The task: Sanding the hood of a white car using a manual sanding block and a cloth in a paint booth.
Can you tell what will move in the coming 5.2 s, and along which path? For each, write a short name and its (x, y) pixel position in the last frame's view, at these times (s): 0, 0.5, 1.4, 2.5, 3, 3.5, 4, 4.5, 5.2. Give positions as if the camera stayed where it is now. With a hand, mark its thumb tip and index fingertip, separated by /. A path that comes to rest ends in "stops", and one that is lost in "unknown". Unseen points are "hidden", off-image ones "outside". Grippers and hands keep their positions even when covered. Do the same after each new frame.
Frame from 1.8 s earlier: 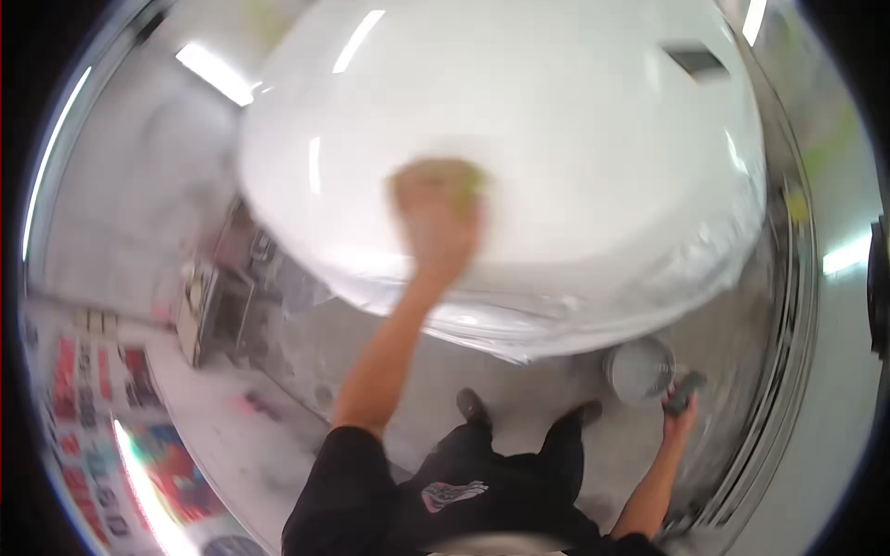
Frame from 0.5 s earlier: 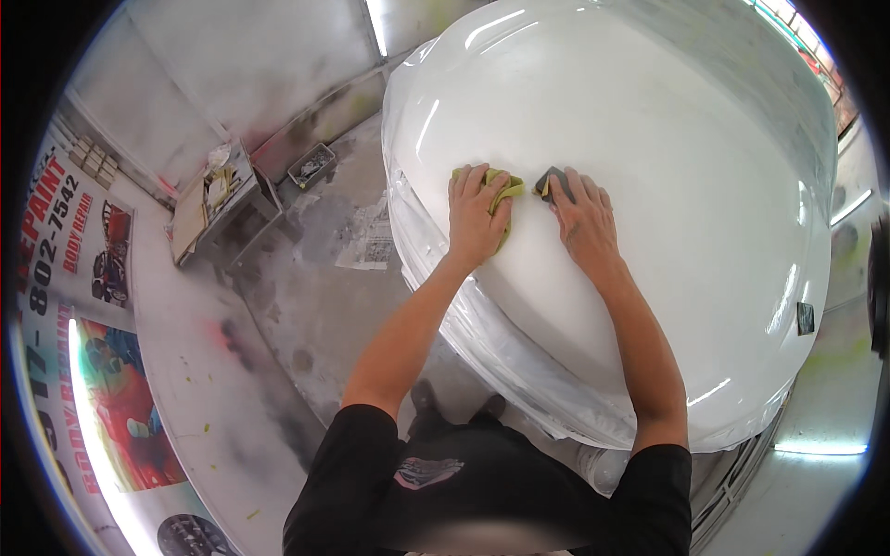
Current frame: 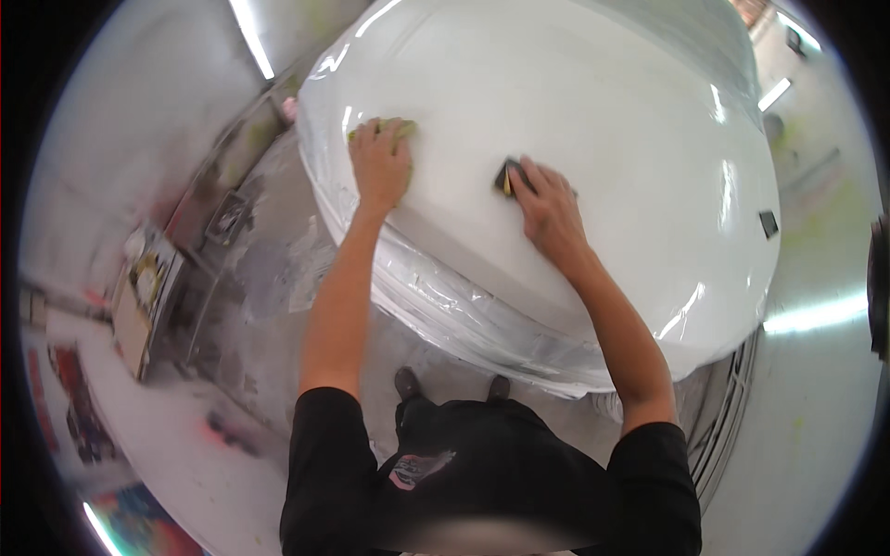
yellow-green cloth: (384, 139) (383, 125) (379, 127) (372, 82) stops
dark sanding block: (519, 179) (522, 103) (475, 115) (434, 87) (413, 73) (396, 79) (401, 110) (399, 168) (379, 115)
left hand: (403, 141)/(400, 121) (407, 132)/(404, 112) (397, 130)/(394, 111) (384, 85)/(386, 71) (376, 80)/(377, 67) (376, 77)/(377, 67) (377, 79)/(380, 68) (383, 78)/(385, 67) (380, 79)/(390, 71)
right hand: (533, 202)/(517, 178) (534, 122)/(522, 101) (490, 126)/(471, 112) (446, 106)/(433, 88) (428, 86)/(415, 68) (406, 91)/(395, 78) (415, 126)/(398, 107) (411, 179)/(389, 158) (398, 139)/(378, 120)

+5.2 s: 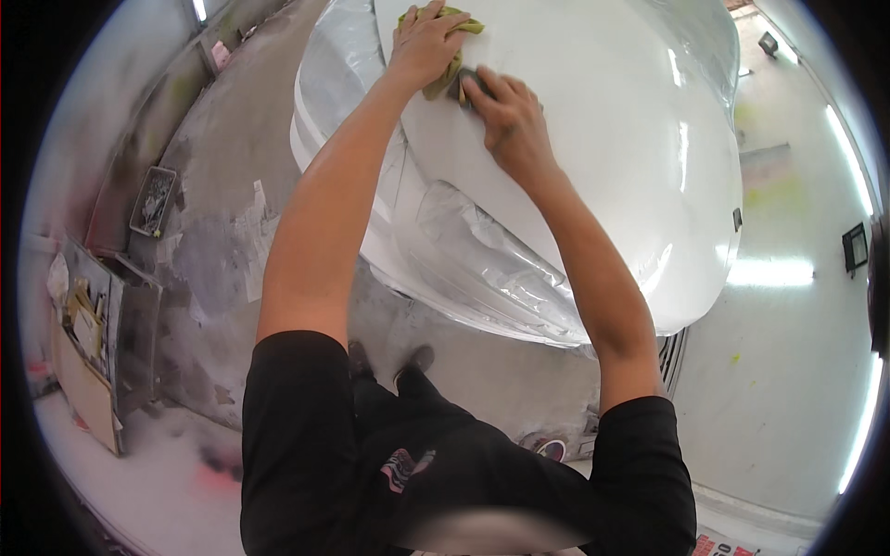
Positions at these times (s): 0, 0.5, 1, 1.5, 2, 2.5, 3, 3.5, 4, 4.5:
yellow-green cloth: (439, 38) (440, 34) (444, 30) (437, 25) (443, 28) (453, 20) (452, 20) (449, 20) (449, 17) (445, 25)
dark sanding block: (477, 88) (508, 89) (518, 94) (523, 57) (520, 88) (523, 88) (519, 76) (515, 61) (508, 95) (488, 132)
right hand: (499, 123)/(479, 95) (524, 112)/(511, 89) (535, 102)/(517, 79) (540, 76)/(523, 51) (545, 97)/(516, 77) (545, 94)/(517, 76) (536, 95)/(510, 71) (526, 87)/(506, 59) (519, 135)/(503, 101) (496, 167)/(476, 132)

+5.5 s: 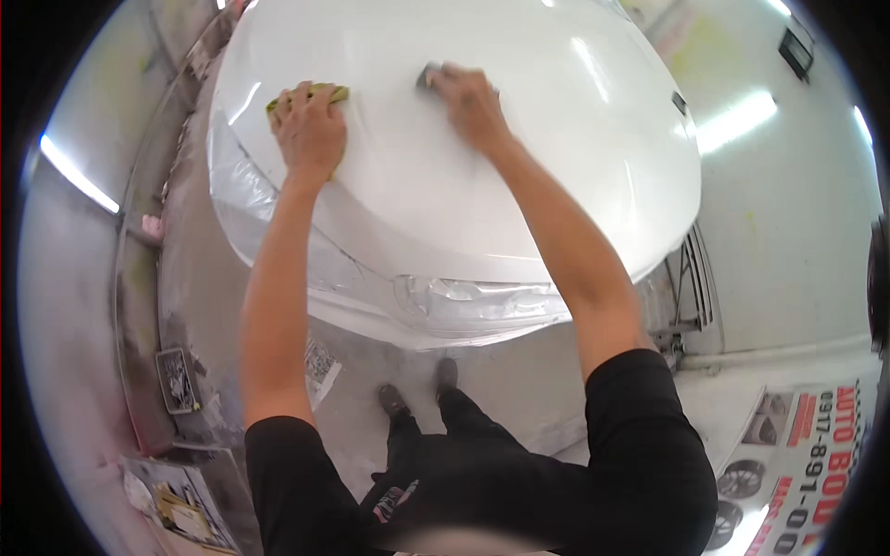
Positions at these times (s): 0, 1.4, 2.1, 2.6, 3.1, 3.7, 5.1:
yellow-green cloth: (311, 108) (304, 111) (293, 110) (292, 112) (294, 113) (301, 115) (301, 116)
dark sanding block: (441, 81) (583, 187) (584, 98) (590, 94) (589, 116) (571, 90) (601, 264)
left hand: (330, 103)/(331, 86) (309, 111)/(312, 91) (301, 112)/(304, 92) (298, 112)/(300, 93) (298, 112)/(298, 92) (311, 115)/(309, 96) (308, 115)/(305, 97)
right hand: (460, 109)/(442, 92) (588, 193)/(580, 171) (596, 125)/(589, 107) (598, 120)/(589, 102) (596, 143)/(586, 125) (586, 115)/(577, 97) (603, 251)/(593, 236)

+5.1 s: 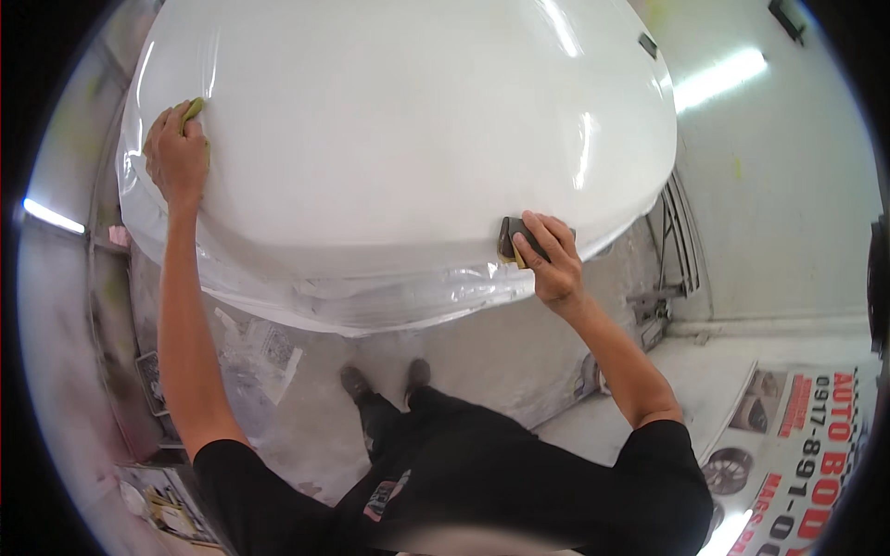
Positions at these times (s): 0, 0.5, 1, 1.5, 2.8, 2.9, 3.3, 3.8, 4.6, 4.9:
yellow-green cloth: (184, 125) (183, 122) (187, 120) (200, 127) (189, 148) (189, 143) (183, 129) (183, 117) (191, 106) (189, 107)
dark sanding block: (524, 240) (526, 228) (485, 233) (447, 209) (341, 214) (357, 218) (315, 182) (281, 125) (271, 55) (278, 91)
left hand: (187, 123)/(187, 104) (193, 119)/(192, 101) (200, 110)/(197, 91) (215, 119)/(214, 99) (191, 135)/(189, 116) (195, 132)/(191, 115) (196, 118)/(194, 99) (198, 105)/(198, 87) (209, 99)/(210, 82) (206, 99)/(208, 81)
right hand: (530, 223)/(510, 205) (528, 227)/(506, 212) (481, 231)/(456, 220) (450, 206)/(409, 200) (356, 218)/(319, 214) (365, 213)/(328, 209) (333, 181)/(294, 174) (303, 132)/(272, 123) (289, 58)/(271, 55) (294, 93)/(269, 85)

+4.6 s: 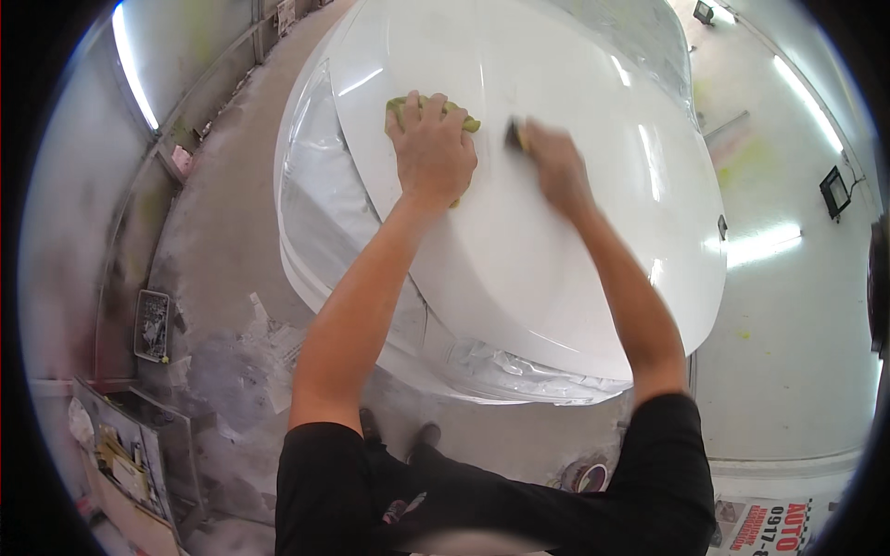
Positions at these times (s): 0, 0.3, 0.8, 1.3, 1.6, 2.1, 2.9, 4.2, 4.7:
yellow-green cloth: (434, 124) (435, 124) (439, 125) (435, 126) (436, 123) (432, 118) (424, 115) (409, 115) (402, 114)
dark sanding block: (524, 138) (533, 183) (532, 153) (530, 136) (518, 84) (533, 109) (573, 229) (639, 186) (645, 214)
left hand: (460, 135)/(464, 117) (461, 134)/(468, 118) (460, 135)/(465, 121) (457, 133)/(462, 117) (456, 133)/(461, 116) (452, 127)/(457, 111) (447, 123)/(453, 110) (412, 115)/(423, 100) (406, 115)/(415, 99)
right hand: (538, 154)/(525, 138) (545, 195)/(529, 173) (544, 176)/(531, 152) (546, 158)/(531, 142) (532, 103)/(520, 88) (544, 126)/(532, 109) (582, 245)/(572, 220) (639, 200)/(633, 193) (648, 230)/(648, 211)

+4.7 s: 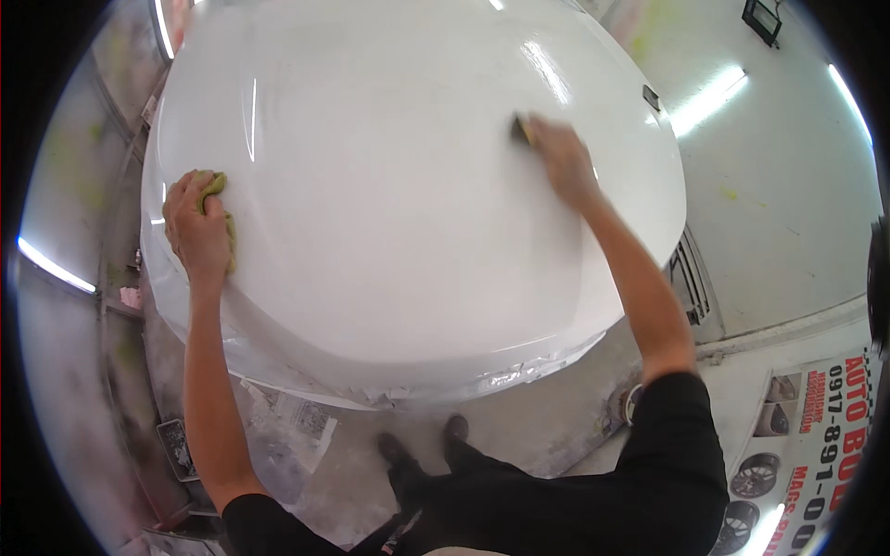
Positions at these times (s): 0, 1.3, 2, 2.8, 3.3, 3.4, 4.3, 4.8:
yellow-green cloth: (206, 200) (192, 196) (221, 216) (230, 213) (238, 229) (240, 233) (252, 242) (252, 245)
dark sanding block: (528, 131) (551, 191) (581, 269) (541, 231) (504, 270) (595, 314) (525, 322) (510, 328)
left hand: (207, 200)/(210, 177) (193, 187)/(196, 164) (223, 208)/(225, 184) (242, 206)/(240, 183) (250, 219)/(250, 194) (249, 222)/(247, 198) (262, 228)/(261, 203) (260, 229)/(257, 201)
right hand: (541, 146)/(530, 126) (568, 213)/(556, 188) (585, 266)/(571, 247) (553, 248)/(538, 234) (528, 281)/(501, 279) (581, 311)/(568, 307) (531, 321)/(508, 324) (522, 329)/(495, 334)

